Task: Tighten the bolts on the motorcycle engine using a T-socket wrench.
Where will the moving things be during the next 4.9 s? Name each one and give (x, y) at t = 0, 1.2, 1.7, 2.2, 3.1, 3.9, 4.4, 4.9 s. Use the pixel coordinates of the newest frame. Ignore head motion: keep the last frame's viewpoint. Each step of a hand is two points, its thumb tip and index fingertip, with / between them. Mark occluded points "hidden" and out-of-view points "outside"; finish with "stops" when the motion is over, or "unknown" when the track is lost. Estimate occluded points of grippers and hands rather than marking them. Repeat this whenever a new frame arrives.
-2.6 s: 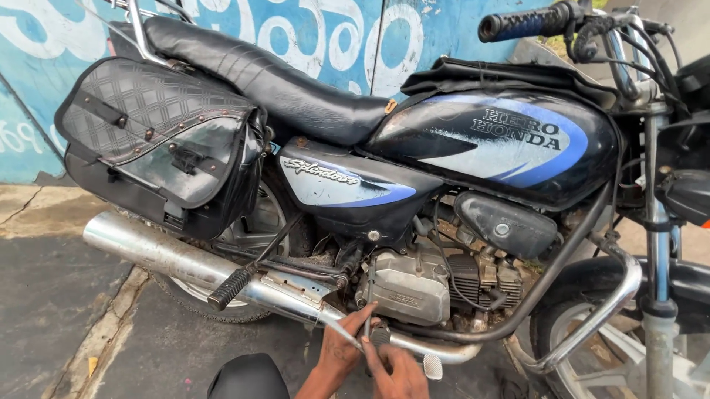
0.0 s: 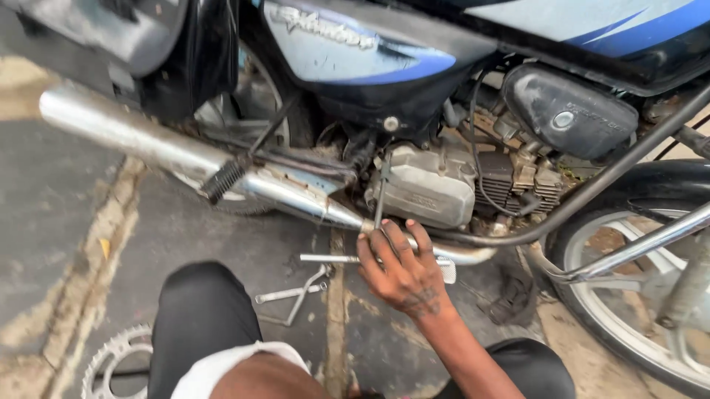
steel T-socket wrench: (376, 238) (376, 253) stops
left hand: outside (367, 242)/(383, 230) (371, 241)/(386, 226) (368, 241)/(387, 221) (361, 235)/(386, 217) (369, 243)/(388, 224) stops
right hand: (366, 255)/(367, 241) (354, 276)/(410, 234) (377, 279)/(383, 240) (380, 289)/(365, 251) (350, 282)/(397, 248) (371, 283)/(356, 258) (367, 275)/(389, 270) (370, 269)/(398, 238)

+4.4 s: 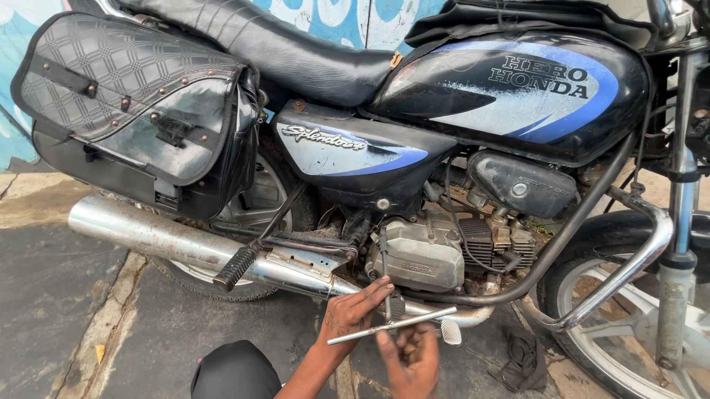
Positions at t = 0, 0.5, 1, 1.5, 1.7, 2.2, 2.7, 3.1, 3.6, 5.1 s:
left hand: (378, 300)/(392, 285) (381, 303)/(391, 286) (381, 303)/(389, 282) (387, 308)/(394, 281) (389, 308)/(395, 281) (390, 312)/(392, 274) (388, 312)/(390, 274) (382, 309)/(388, 271) (384, 313)/(387, 275) (376, 315)/(387, 289)
right hand: (383, 334)/(400, 328) (385, 327)/(404, 297) (398, 343)/(386, 301) (390, 347)/(375, 315) (384, 341)/(381, 337) (388, 328)/(404, 325) (391, 330)/(398, 314) (393, 330)/(383, 315) (388, 334)/(385, 325) (380, 320)/(393, 294)

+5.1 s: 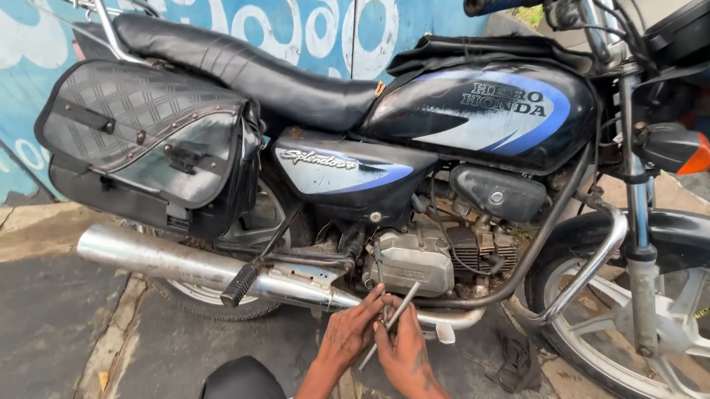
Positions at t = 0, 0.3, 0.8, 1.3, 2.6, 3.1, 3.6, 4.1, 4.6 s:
left hand: (374, 322)/(382, 297) (378, 314)/(383, 293) (377, 309)/(385, 288) (376, 307)/(385, 286) (374, 312)/(381, 286) (383, 314)/(388, 282) (384, 313)/(388, 291) (379, 312)/(386, 288) (383, 305)/(386, 284)
right hand: (377, 326)/(387, 300) (381, 331)/(390, 292) (381, 344)/(367, 324) (386, 334)/(386, 328) (392, 331)/(373, 295) (366, 358)/(359, 357) (385, 333)/(398, 307) (385, 341)/(380, 305) (357, 382)/(355, 359)

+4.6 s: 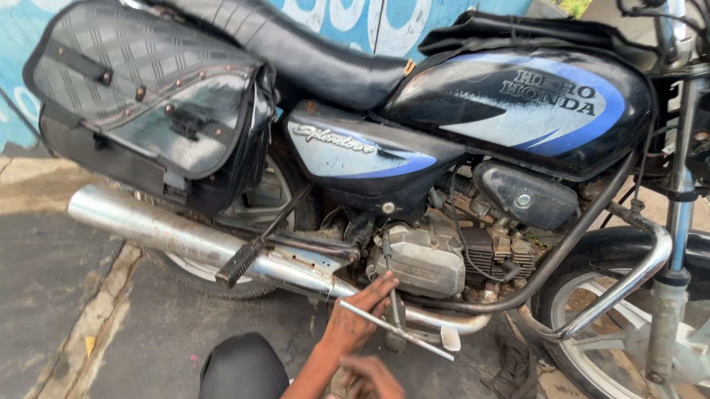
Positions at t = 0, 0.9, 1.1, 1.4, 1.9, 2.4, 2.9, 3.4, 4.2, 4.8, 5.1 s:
left hand: (390, 302)/(395, 279) (389, 302)/(392, 277) (388, 303)/(392, 278) (393, 307)/(400, 290) (391, 303)/(397, 285) (389, 304)/(398, 282) (387, 303)/(396, 283) (390, 312)/(400, 286) (396, 314)/(398, 284) (388, 314)/(392, 280) (390, 316)/(395, 283)
right hand: (353, 376)/(353, 351) (385, 333)/(397, 311) (386, 336)/(401, 313) (397, 346)/(389, 307) (363, 371)/(354, 365) (379, 339)/(406, 330) (394, 341)/(396, 313) (383, 334)/(375, 325) (384, 339)/(426, 316) (386, 339)/(376, 310) (373, 346)/(363, 333)

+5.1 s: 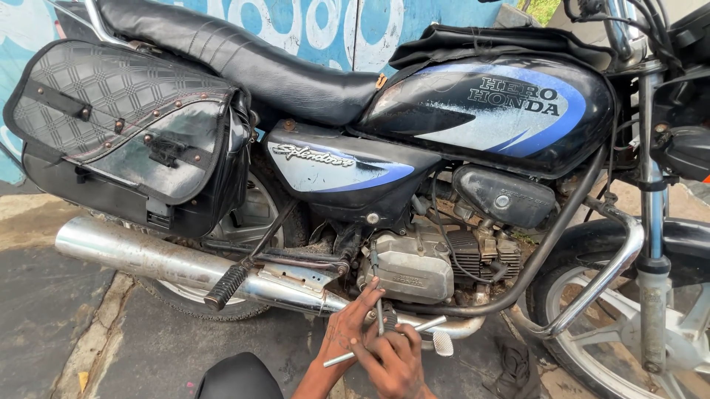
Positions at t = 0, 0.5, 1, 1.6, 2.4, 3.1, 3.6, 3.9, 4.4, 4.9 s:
steel T-socket wrench: (380, 325) (379, 323) (387, 320) (385, 321) (377, 321) (372, 306) (374, 318) stops
left hand: (379, 323)/(381, 290) (398, 320)/(379, 277) (397, 312)/(390, 295) (393, 334)/(384, 292) (393, 312)/(381, 281) (376, 262)/(376, 251) (375, 318)/(375, 291) (385, 312)/(378, 288) (390, 328)/(377, 290) (375, 331)/(370, 280)
right hand: (363, 355)/(352, 343) (374, 351)/(391, 350) (383, 336)/(394, 329) (379, 340)/(395, 308) (380, 338)/(366, 310) (371, 326)/(363, 301) (367, 330)/(362, 311) unknown

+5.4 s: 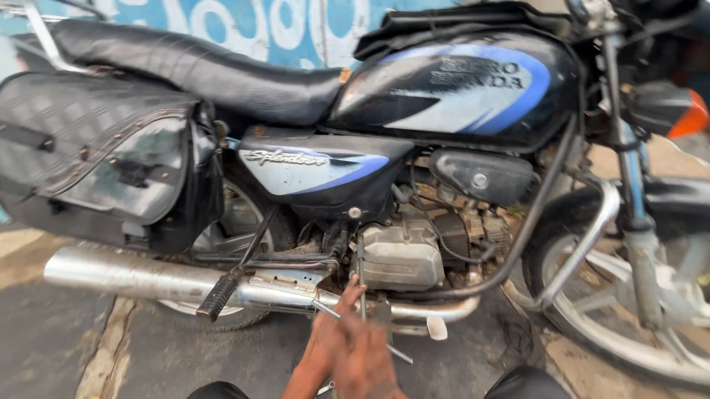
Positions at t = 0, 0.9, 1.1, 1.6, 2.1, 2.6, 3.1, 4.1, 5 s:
left hand: (364, 324)/(359, 286) (364, 307)/(366, 288) (366, 308)/(366, 289) (363, 309)/(366, 287) (369, 304)/(365, 288) (359, 308)/(361, 287) (369, 307)/(372, 293) (373, 291)/(369, 278) (365, 295)/(362, 287)
right hand: (339, 339)/(330, 306) (364, 326)/(365, 314) (357, 326)/(373, 295) (362, 343)/(363, 299) (326, 374)/(333, 352) (367, 326)/(356, 324) (362, 337)/(358, 297) (355, 326)/(357, 309) (350, 330)/(338, 318)

